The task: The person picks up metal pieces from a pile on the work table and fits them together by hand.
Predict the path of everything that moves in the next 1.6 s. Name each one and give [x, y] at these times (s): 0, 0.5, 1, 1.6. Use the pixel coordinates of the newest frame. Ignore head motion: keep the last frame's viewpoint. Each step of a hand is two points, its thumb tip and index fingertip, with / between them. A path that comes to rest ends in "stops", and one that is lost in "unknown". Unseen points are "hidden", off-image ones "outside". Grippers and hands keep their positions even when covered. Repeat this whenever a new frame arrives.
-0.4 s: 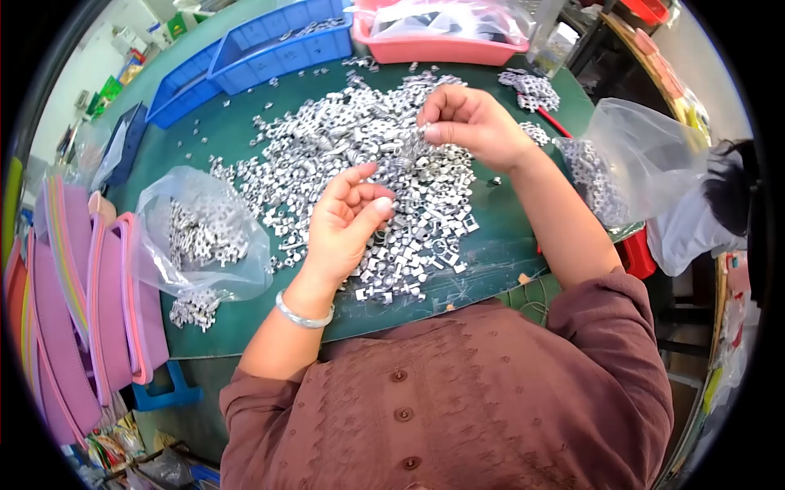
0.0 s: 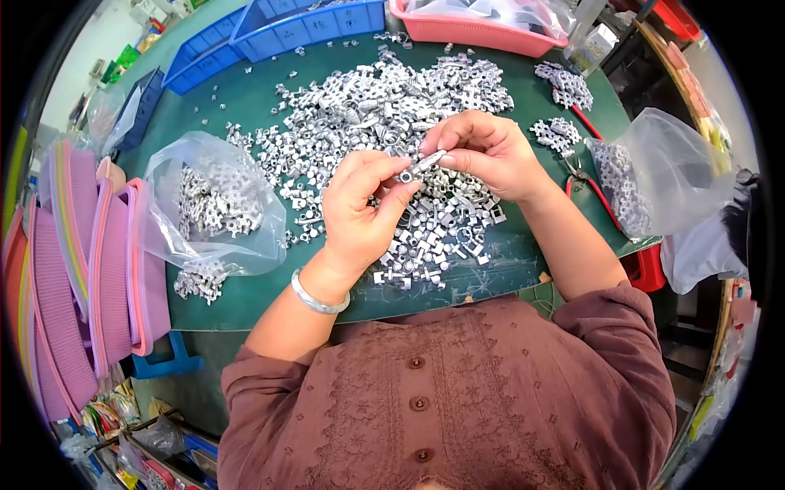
right hand: [447, 158]/[447, 149] [446, 158]/[442, 151] [442, 157]/[438, 151] [435, 170]/[419, 151]

